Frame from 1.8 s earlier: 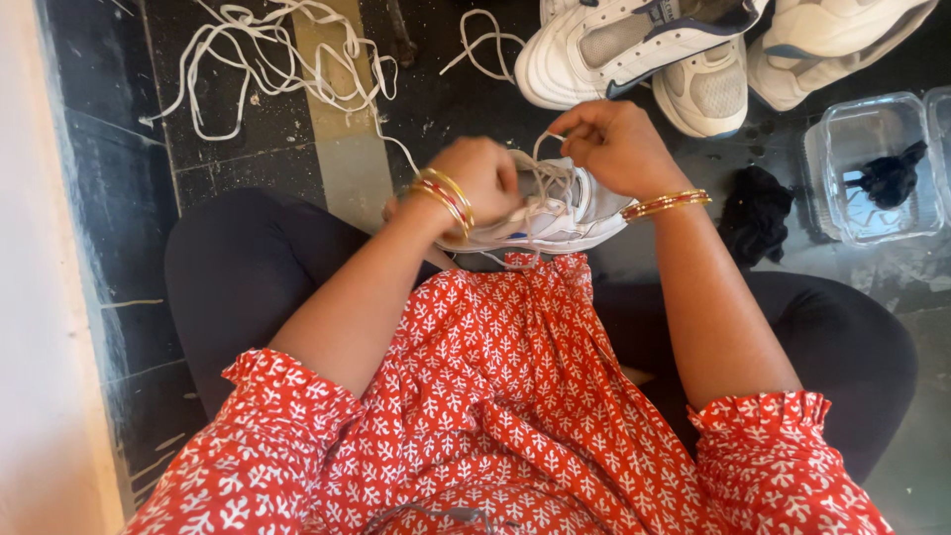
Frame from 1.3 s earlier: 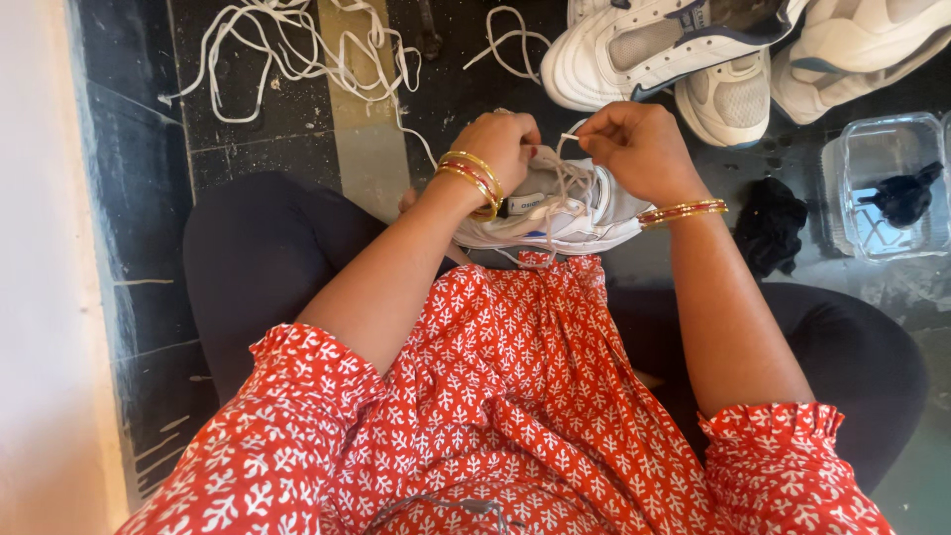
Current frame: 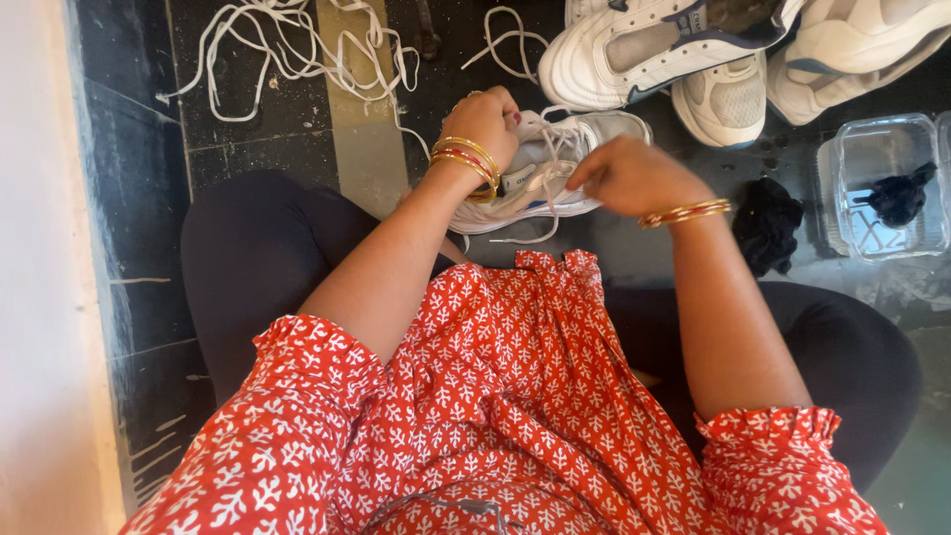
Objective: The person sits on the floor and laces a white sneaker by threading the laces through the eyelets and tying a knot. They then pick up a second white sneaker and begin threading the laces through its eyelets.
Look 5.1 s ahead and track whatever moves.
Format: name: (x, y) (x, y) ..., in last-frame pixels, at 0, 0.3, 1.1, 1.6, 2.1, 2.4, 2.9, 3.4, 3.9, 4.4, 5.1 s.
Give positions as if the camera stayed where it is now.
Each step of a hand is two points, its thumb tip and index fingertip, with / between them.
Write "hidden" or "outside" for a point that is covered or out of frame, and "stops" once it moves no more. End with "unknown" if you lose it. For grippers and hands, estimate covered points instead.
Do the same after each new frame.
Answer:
white and grey sneaker: (547, 175) (542, 175) (550, 174) (554, 185) (550, 178) (559, 186) (548, 174) (562, 197) (556, 198) (545, 206) (549, 205)
white shoelace: (553, 171) (557, 163) (572, 141) (566, 136) (597, 129) (598, 124) (671, 155) (671, 154) (585, 154) (564, 161) (572, 170)
left hand: (510, 119)/(511, 119) (512, 120)/(515, 118) (509, 144)/(506, 139) (566, 145)/(556, 151) (528, 120)/(527, 120) (566, 168)/(576, 131) (501, 207)/(499, 197) (540, 145)/(523, 115) (542, 136)/(540, 131) (549, 139)/(541, 138) (548, 153)/(550, 140)
right hand: (579, 193)/(573, 186) (562, 191)/(572, 189) (609, 97)/(604, 121) (568, 109)/(568, 122) (644, 84)/(645, 83) (623, 92)/(622, 93) (828, 66)/(835, 50) (929, 61)/(934, 50) (617, 112)/(611, 108) (571, 155)/(577, 156) (578, 137)/(585, 133)

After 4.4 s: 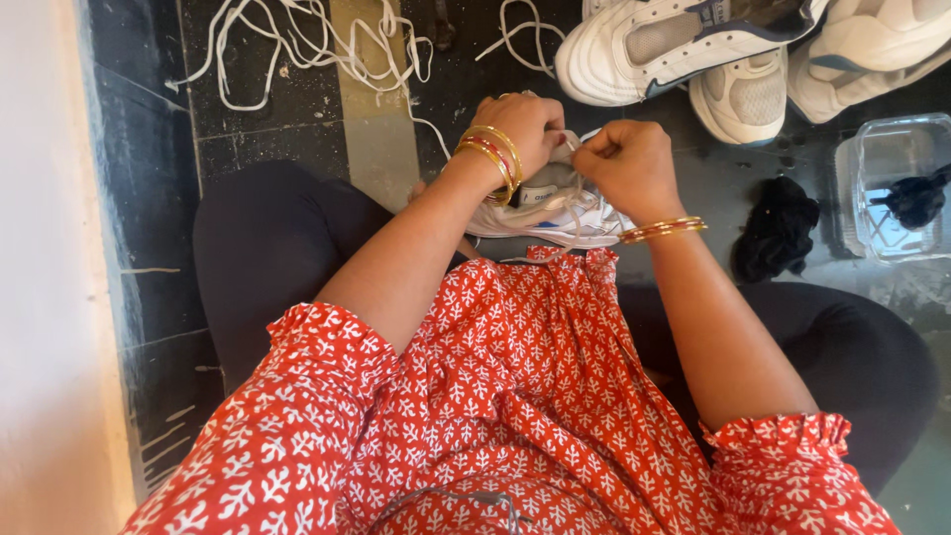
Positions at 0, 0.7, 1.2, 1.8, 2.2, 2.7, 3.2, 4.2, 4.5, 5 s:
white and grey sneaker: (553, 205) (558, 204) (572, 209) (585, 191) (581, 164) (587, 172) (575, 220) (568, 207) (570, 205) (569, 213)
white shoelace: (574, 160) (582, 169) (589, 172) (611, 132) (603, 145) (619, 140) (616, 169) (621, 134) (634, 135) (584, 163)
left hand: (559, 138)/(551, 137) (558, 152)/(559, 138) (574, 151)/(566, 138) (571, 140)/(569, 132) (558, 139)/(554, 114) (526, 146)/(546, 143) (541, 166)/(558, 157) (545, 163)/(544, 158) (538, 156)/(547, 152) (548, 155)/(559, 151)
right hand: (581, 154)/(587, 155) (588, 136)/(595, 133) (596, 150)/(593, 151) (668, 97)/(665, 99) (630, 188)/(651, 168) (708, 119)/(716, 120) (686, 99)/(685, 96) (907, 57)/(904, 48) (943, 99)/(941, 89) (607, 173)/(602, 161)

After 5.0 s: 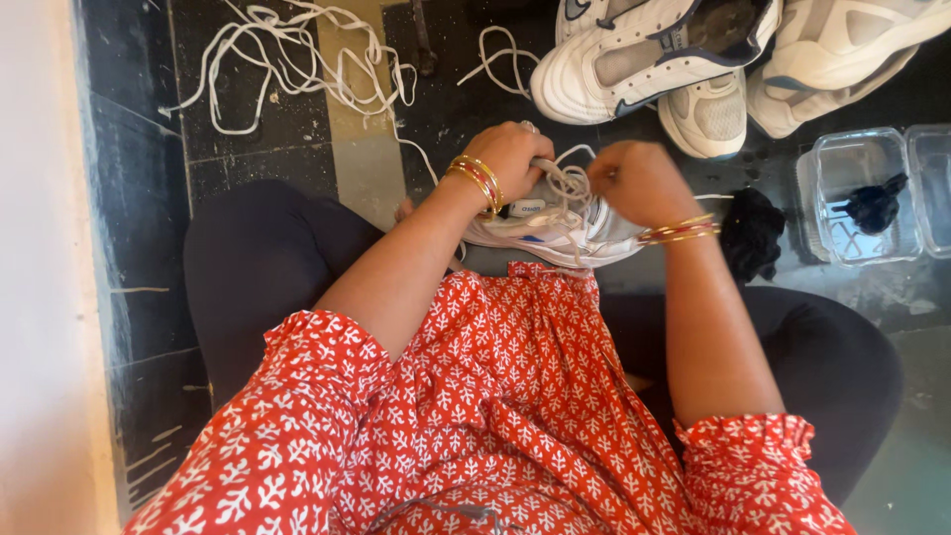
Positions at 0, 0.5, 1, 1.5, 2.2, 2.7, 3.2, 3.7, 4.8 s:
white and grey sneaker: (557, 223) (559, 220) (562, 214) (567, 188) (555, 203) (557, 196) (567, 214) (567, 214) (560, 201)
white shoelace: (571, 175) (569, 170) (588, 159) (601, 130) (587, 185) (596, 184) (617, 154) (621, 142) (586, 174)
left hand: (537, 168)/(547, 164) (544, 167)/(550, 161) (545, 157)/(545, 153) (548, 149)/(546, 139) (577, 148)/(564, 157) (582, 126)/(583, 130) (605, 196)/(602, 190) (597, 162)/(606, 149) (573, 147)/(568, 159)
right hand: (593, 185)/(588, 174) (597, 158)/(597, 150) (646, 158)/(642, 153) (690, 119)/(692, 122) (610, 208)/(615, 217) (612, 181)/(622, 203) (627, 170)/(609, 136) (639, 151)/(640, 143) (605, 209)/(604, 206)

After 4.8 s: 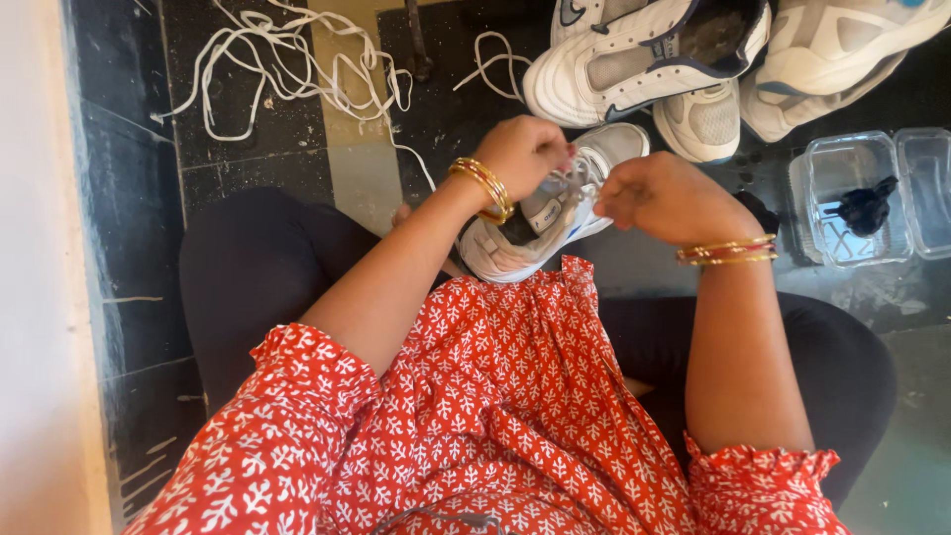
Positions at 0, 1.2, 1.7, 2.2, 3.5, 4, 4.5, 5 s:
white and grey sneaker: (556, 208) (550, 214) (560, 204) (562, 202) (567, 192) (556, 201) (565, 202) (567, 202)
white shoelace: (582, 178) (580, 155) (611, 139) (588, 170) (548, 176) (559, 179) (574, 181) (577, 172)
left hand: (569, 150)/(564, 162) (569, 145)/(561, 155) (571, 134)/(560, 159) (573, 150)/(556, 173) (537, 144)/(520, 142) (556, 133)/(552, 159) (559, 173)/(576, 155) (569, 167)/(557, 146)
right hand: (601, 214)/(600, 210) (572, 173)/(580, 164) (761, 73)/(742, 89) (644, 145)/(686, 107) (584, 257)/(580, 261) (599, 172)/(591, 183) (602, 176)/(583, 161) (584, 179)/(595, 172)

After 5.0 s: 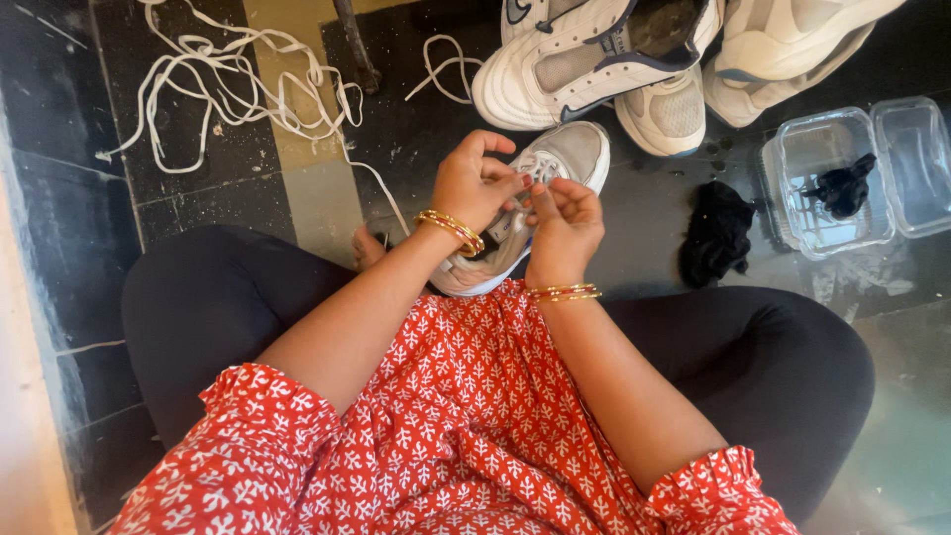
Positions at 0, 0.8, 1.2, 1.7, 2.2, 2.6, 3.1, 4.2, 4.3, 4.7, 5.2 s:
left hand: (523, 177)/(511, 157) (528, 187)/(532, 175) (526, 191)/(524, 187) (524, 183)/(518, 182) (529, 186)/(522, 180) (521, 177)/(513, 181) (512, 163)/(515, 171) (516, 194)/(521, 176) (514, 196)/(515, 180) (519, 200)/(521, 180) (519, 199)/(519, 173)
right hand: (539, 188)/(551, 180) (544, 178)/(534, 180) (547, 172)/(549, 180) (527, 197)/(531, 188) (539, 201)/(530, 194) (507, 207)/(517, 197) (524, 234)/(532, 227) (528, 227)/(538, 221) (531, 222)/(534, 214) (539, 187)/(539, 191) (570, 200)/(570, 186)

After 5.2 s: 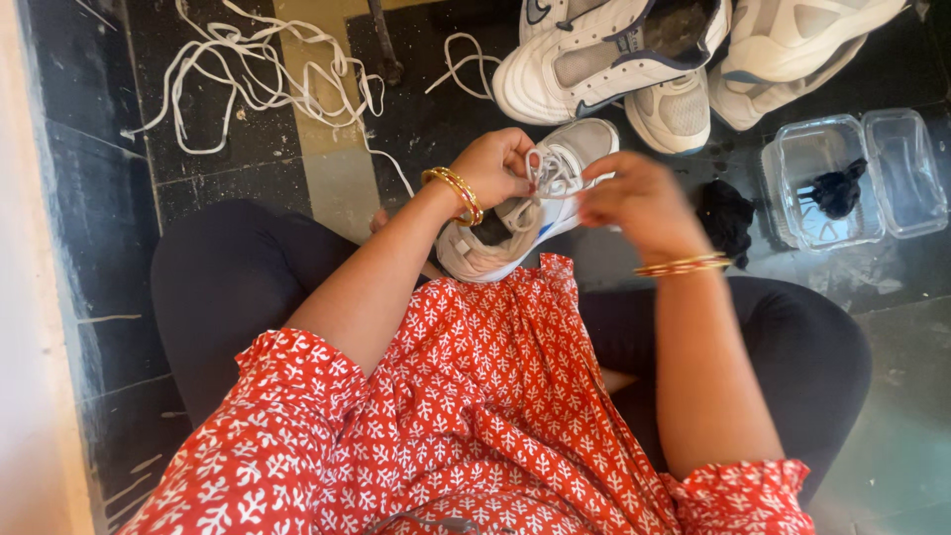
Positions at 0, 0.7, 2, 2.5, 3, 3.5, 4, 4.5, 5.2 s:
white and grey sneaker: (529, 205) (532, 203) (522, 211) (518, 218) (532, 210) (545, 205) stops
white shoelace: (556, 184) (605, 171) (545, 181) (543, 183) (547, 204) (543, 214) (546, 212) (540, 205) (563, 182)
right hand: (587, 193)/(587, 180) (741, 129)/(737, 134) (543, 191)/(549, 180) (542, 193)/(553, 183) (556, 187)/(554, 191) (553, 192)/(554, 196) (552, 190)/(553, 199) (562, 186)/(559, 193) (644, 132)/(641, 127)

